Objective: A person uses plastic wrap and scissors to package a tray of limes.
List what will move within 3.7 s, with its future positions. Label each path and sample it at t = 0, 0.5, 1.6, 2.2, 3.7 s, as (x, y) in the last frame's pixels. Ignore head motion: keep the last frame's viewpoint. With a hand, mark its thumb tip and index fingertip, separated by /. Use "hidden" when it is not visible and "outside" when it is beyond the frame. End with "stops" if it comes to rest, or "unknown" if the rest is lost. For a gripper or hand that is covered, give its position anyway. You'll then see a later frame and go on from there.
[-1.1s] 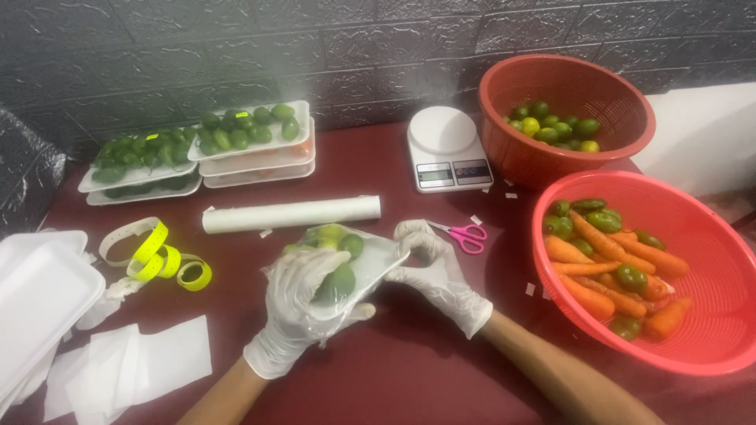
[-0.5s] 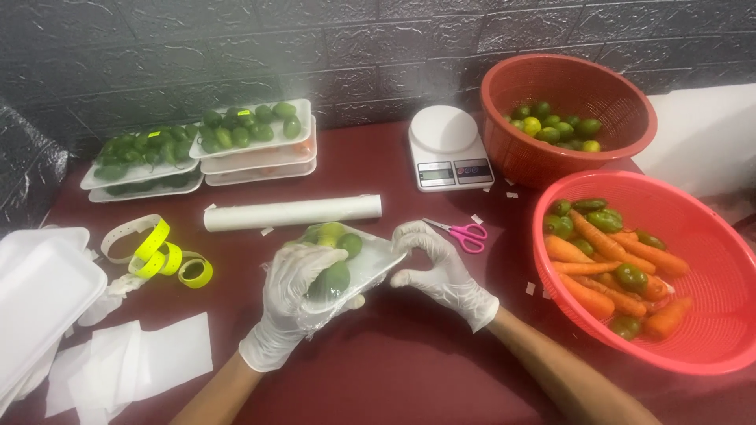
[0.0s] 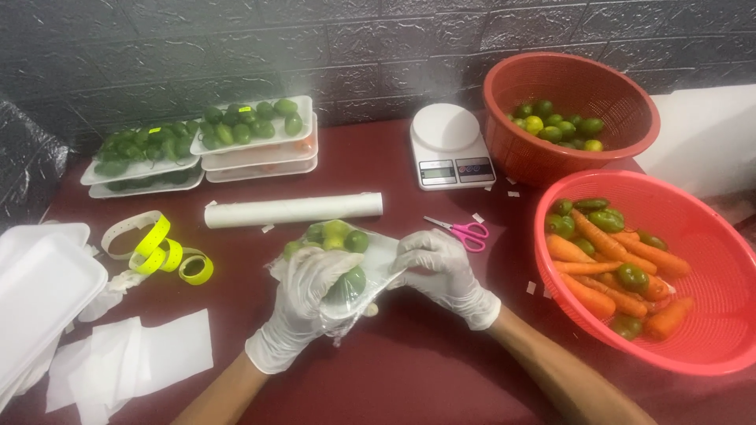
plastic-wrapped white tray of limes: (337, 266) (345, 256) (314, 251) (320, 250) (330, 262)
left hand: (365, 284)/(359, 257) (359, 270)/(359, 244) (338, 262)/(356, 237) (344, 262)/(357, 238) (366, 286)/(346, 254)
right hand: (383, 282)/(391, 273) (393, 260)/(412, 243) (394, 246)/(382, 266) (378, 263)/(376, 268) (374, 280)/(386, 260)

